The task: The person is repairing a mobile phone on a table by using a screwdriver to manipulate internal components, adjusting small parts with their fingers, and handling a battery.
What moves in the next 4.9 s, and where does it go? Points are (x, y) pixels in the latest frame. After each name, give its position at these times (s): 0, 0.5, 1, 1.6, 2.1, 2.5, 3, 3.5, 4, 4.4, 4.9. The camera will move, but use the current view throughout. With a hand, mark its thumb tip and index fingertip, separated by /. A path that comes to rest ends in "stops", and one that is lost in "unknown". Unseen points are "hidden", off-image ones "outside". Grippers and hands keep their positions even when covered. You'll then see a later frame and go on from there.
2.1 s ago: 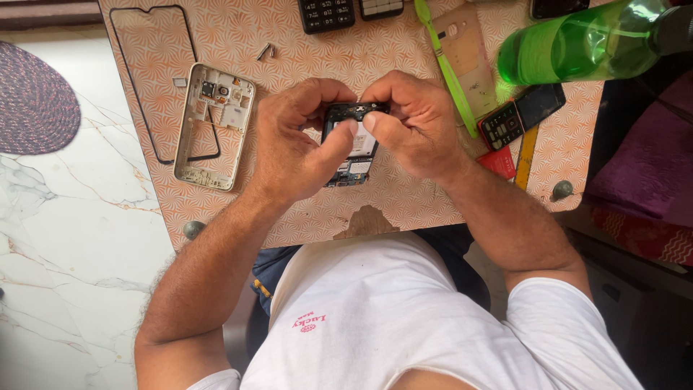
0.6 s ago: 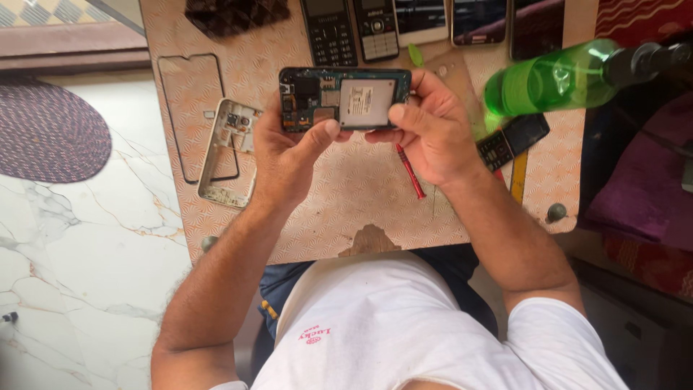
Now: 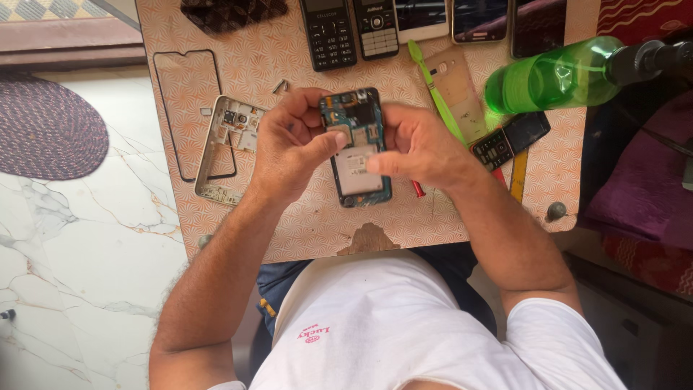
left hand: (344, 137)/(338, 99) (322, 113)/(344, 104) (341, 124)/(345, 113) (349, 132)/(355, 115) (348, 131)/(354, 118) (346, 130)/(348, 122) (346, 130)/(352, 123) (348, 131)/(353, 122) (349, 130)/(351, 126) (338, 123)/(344, 112) (344, 122)/(345, 113)
right hand: (379, 165)/(361, 129) (388, 135)/(381, 111) (384, 141)/(381, 119) (367, 132)/(369, 113) (364, 132)/(366, 120) (367, 144)/(361, 119) (362, 132)/(365, 122) (361, 132)/(365, 123) (360, 132)/(363, 124) (370, 133)/(360, 113) (372, 129)/(363, 112)

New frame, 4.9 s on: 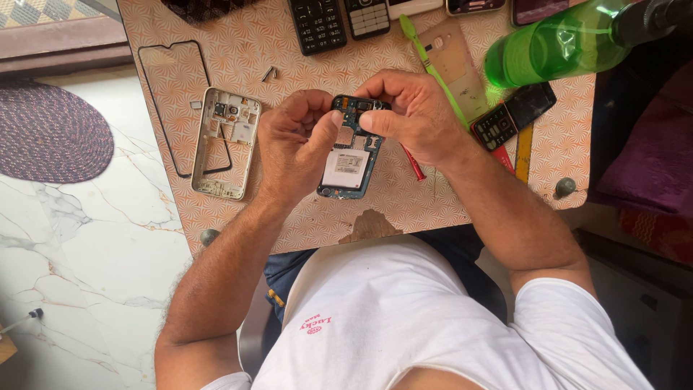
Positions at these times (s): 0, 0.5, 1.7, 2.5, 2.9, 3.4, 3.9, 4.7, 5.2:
opened smartphone with exposed circuit board: (353, 147) (354, 153) (350, 139) (326, 113) (310, 108) (305, 109) (305, 105) (315, 75) (326, 123)
left hand: (336, 115)/(336, 106) (346, 119)/(342, 113) (341, 126)/(339, 119) (315, 107)/(311, 94) (292, 99)/(290, 85) (286, 98)/(285, 83) (288, 99)/(284, 88) (336, 144)/(317, 93) (315, 123)/(316, 98)
right hand: (364, 120)/(354, 104) (358, 113)/(353, 114) (371, 97)/(356, 99) (354, 133)/(346, 120) (350, 137)/(348, 131) (358, 151)/(336, 124) (341, 152)/(335, 120) (354, 121)/(345, 115) (356, 116)/(347, 116)

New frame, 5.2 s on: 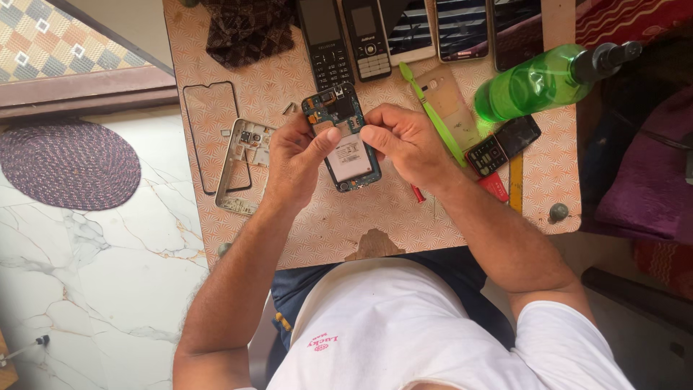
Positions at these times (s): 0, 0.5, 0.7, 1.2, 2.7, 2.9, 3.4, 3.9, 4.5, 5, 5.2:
opened smartphone with exposed circuit board: (341, 138) (347, 143) (347, 163) (343, 183) (345, 160) stops
left hand: (332, 134)/(334, 118) (338, 136)/(334, 120) (344, 153)/(338, 141) (346, 173)/(336, 165) (339, 179)/(320, 161) (344, 195)/(326, 169) (341, 210)/(331, 172) (336, 211)/(331, 180) (333, 202)/(330, 172) stops
right hand: (367, 131)/(359, 133) (368, 134)/(370, 126) (389, 107)/(390, 102) (377, 160)/(382, 143) (384, 194)/(386, 181) (363, 217)/(368, 206) (361, 193)/(365, 167) (347, 182)/(349, 164) (345, 207)/(350, 196) (419, 197)/(426, 190) (452, 207)/(480, 180)

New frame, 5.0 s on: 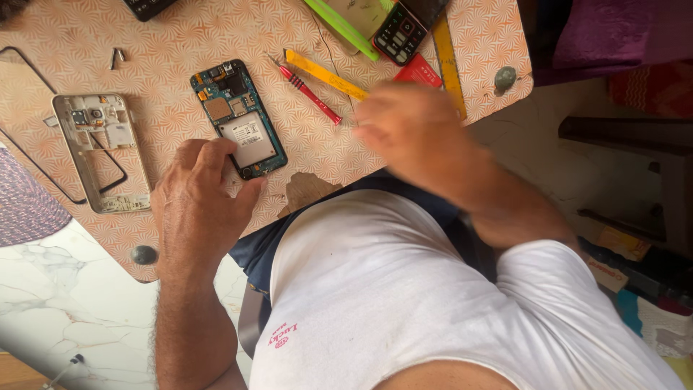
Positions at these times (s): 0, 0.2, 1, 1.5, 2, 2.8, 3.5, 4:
red phone battery: (418, 76) (418, 76) (363, 134) (306, 132) (294, 137) (327, 84) (325, 114) (323, 115)
left hand: (261, 184)/(231, 152) (261, 179)/(229, 153) (366, 181)/(355, 135) (318, 156)/(295, 129) (297, 157)/(288, 127) (271, 118)/(142, 87) (278, 131)/(210, 118) (274, 141)/(205, 118)
right hand: (355, 133)/(360, 121) (403, 125)/(426, 76) (384, 163)/(363, 111) (333, 154)/(309, 122) (337, 151)/(305, 128) (347, 85)/(331, 24) (346, 106)/(297, 73) (340, 102)/(293, 73)

